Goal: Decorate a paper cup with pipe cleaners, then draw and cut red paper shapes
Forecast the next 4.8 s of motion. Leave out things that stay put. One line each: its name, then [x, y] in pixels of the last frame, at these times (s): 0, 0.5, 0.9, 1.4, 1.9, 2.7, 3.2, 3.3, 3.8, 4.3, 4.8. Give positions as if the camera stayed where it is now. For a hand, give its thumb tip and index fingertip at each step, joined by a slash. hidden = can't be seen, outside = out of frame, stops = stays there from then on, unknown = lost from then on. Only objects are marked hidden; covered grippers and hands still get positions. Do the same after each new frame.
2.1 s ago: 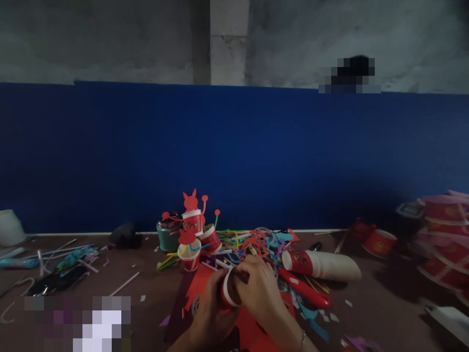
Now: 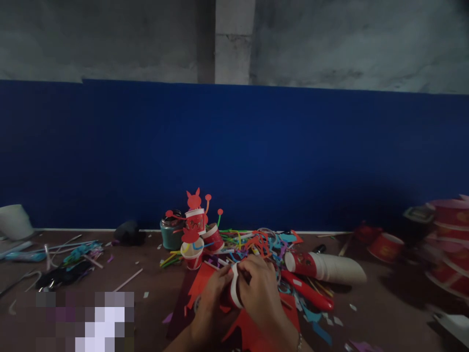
red paper cup with white rim: [233, 286] [230, 287] [230, 289] [235, 292] [235, 293] [231, 282] [229, 281] [229, 277] [226, 277] [223, 274] [228, 285]
yellow pipe cleaner: hidden hidden hidden [254, 326] [253, 324] [220, 279] [210, 259] [210, 258] [207, 251] [211, 250] [224, 253]
blue pipe cleaner: hidden hidden hidden [246, 291] [248, 285] [242, 271] hidden hidden hidden hidden hidden
left hand: [235, 300]/[231, 274] [232, 299]/[228, 274] [234, 300]/[229, 274] [239, 307]/[237, 279] [237, 312]/[236, 278] [225, 292]/[234, 269] [219, 274]/[233, 275] [218, 273]/[232, 274] [221, 265]/[231, 273] [216, 262]/[234, 274] [224, 266]/[239, 291]
right hand: [243, 270]/[236, 277] [241, 269]/[234, 276] [243, 265]/[239, 267] [247, 272]/[240, 276] [248, 271]/[242, 278] [240, 268]/[238, 274] [243, 267]/[240, 272] [246, 266]/[242, 271] [249, 270]/[246, 273] [248, 263]/[244, 259] [245, 287]/[241, 277]

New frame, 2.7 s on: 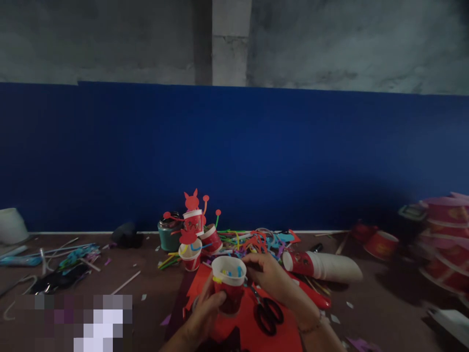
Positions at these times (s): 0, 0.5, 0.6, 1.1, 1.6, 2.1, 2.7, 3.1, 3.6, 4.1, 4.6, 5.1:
red paper cup with white rim: [229, 283] [227, 281] [227, 277] [224, 277] [221, 275] [226, 285] [226, 282] [219, 273] [221, 274] [235, 285] [254, 308] [251, 281]
yellow pipe cleaner: [218, 280] [208, 260] [208, 259] [205, 252] [209, 251] [222, 254] [222, 253] [207, 247] [207, 249] [222, 259] hidden hidden
left hand: [223, 293]/[232, 270] [217, 275]/[231, 275] [216, 274]/[230, 274] [219, 266]/[229, 274] [214, 263]/[232, 274] [222, 267]/[237, 291] [221, 264]/[239, 284] [213, 260]/[227, 270] [214, 261]/[228, 269] [218, 260]/[220, 259] [237, 286]/[247, 287] [238, 285]/[239, 279]
right hand: [238, 268]/[236, 274] [241, 268]/[238, 273] [243, 266]/[239, 272] [247, 270]/[244, 273] [246, 263]/[241, 260] [243, 287]/[239, 278] [236, 276]/[240, 268] [244, 262]/[240, 266] [242, 266]/[238, 268] [246, 263]/[245, 270] [248, 278]/[246, 273] [244, 284]/[238, 255]

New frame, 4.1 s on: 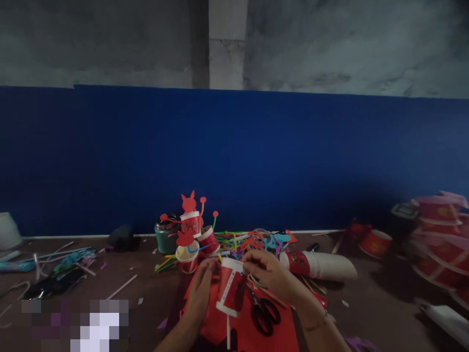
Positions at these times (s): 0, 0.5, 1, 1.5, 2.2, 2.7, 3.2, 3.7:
red paper cup with white rim: [232, 286] [250, 308] [247, 281] [244, 280] [242, 280] [244, 276] [242, 276] [243, 284]
left hand: [215, 261]/[218, 260] [234, 287]/[243, 287] [235, 286]/[236, 280] [242, 282]/[236, 276] [239, 276]/[234, 278] [240, 273]/[236, 280] [240, 256]/[232, 271] [242, 261]/[237, 270]
right hand: [243, 264]/[242, 271] [245, 279]/[243, 274] [241, 285]/[235, 256] [240, 286]/[230, 259] [237, 288]/[228, 253] [241, 281]/[230, 249] [243, 261]/[240, 265] [245, 263]/[239, 267]

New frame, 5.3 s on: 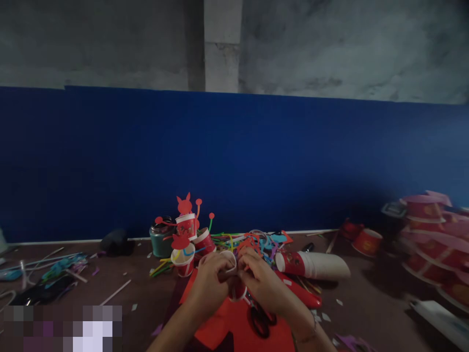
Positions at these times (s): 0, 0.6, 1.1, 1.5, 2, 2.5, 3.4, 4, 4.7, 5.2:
red paper cup with white rim: [233, 277] [226, 266] [221, 260] [233, 248] [226, 256] [237, 267] [240, 266] [237, 265] [228, 257] [230, 257]
yellow pipe cleaner: hidden hidden hidden [213, 232] [204, 249] [228, 271] [220, 256] [223, 253] [202, 243] [205, 249]
blue pipe cleaner: hidden [234, 267] [240, 263] [247, 250] [241, 261] hidden hidden [248, 270] [238, 262] [245, 262]
right hand: [243, 272]/[241, 277] [238, 266]/[238, 266] [242, 271]/[241, 268] [246, 250]/[249, 254] [246, 261]/[248, 263] [240, 265]/[234, 265] [246, 258]/[240, 263] [248, 256]/[239, 249] [248, 266]/[239, 264] [261, 267]/[249, 259]

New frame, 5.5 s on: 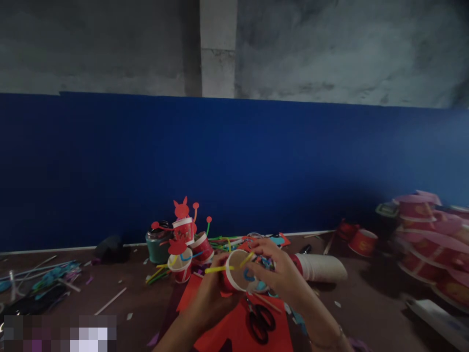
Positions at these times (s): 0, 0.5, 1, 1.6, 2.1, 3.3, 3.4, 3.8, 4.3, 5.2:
red paper cup with white rim: [236, 273] [236, 274] [241, 276] [243, 279] [237, 270] [227, 262] [228, 263] [226, 263] [223, 262] [226, 265]
yellow pipe cleaner: [221, 269] [218, 280] [211, 264] [220, 263] [209, 266] [200, 266] [201, 267] [199, 272] [193, 267] [199, 271]
blue pipe cleaner: [248, 275] [247, 274] [246, 269] [244, 260] [237, 263] [238, 260] [239, 261] [243, 257] [250, 249] [247, 250]
left hand: [242, 290]/[236, 257] [243, 293]/[241, 259] [225, 262]/[227, 264] [254, 304]/[249, 260] [249, 291]/[237, 253] [238, 278]/[226, 249] [239, 279]/[227, 249] [237, 278]/[223, 249] [237, 270]/[222, 249] [239, 273]/[230, 257]
right hand: [249, 260]/[248, 258] [246, 264]/[242, 267] [240, 285]/[236, 260] [240, 263]/[235, 259] [246, 258]/[240, 252] [259, 246]/[254, 239] [256, 249]/[250, 243] [260, 243]/[258, 248] [247, 245]/[243, 250] [249, 253]/[252, 234]

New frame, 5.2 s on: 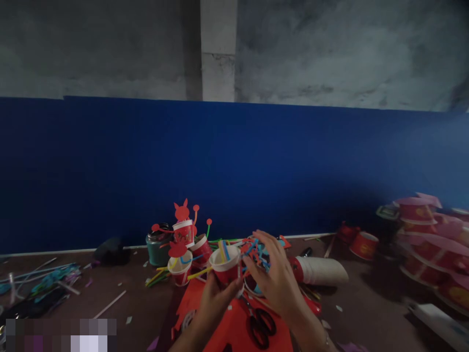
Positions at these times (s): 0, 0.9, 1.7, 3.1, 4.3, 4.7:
red paper cup with white rim: [226, 268] [241, 269] [231, 282] [236, 289] [227, 267] [239, 271]
yellow pipe cleaner: [199, 274] [214, 254] [216, 259] [214, 279] [203, 268] [215, 274]
blue pipe cleaner: [248, 252] [261, 245] [238, 256] [242, 274] [245, 246] [256, 249]
left hand: [239, 276]/[230, 260] [217, 258]/[222, 255] [224, 259]/[231, 256] [240, 291]/[235, 272] [240, 279]/[237, 259] [233, 272]/[228, 248]
right hand: [249, 256]/[252, 236] [240, 258]/[234, 246] [244, 252]/[233, 254] [237, 271]/[236, 278] [252, 246]/[246, 244] [250, 245]/[243, 245]

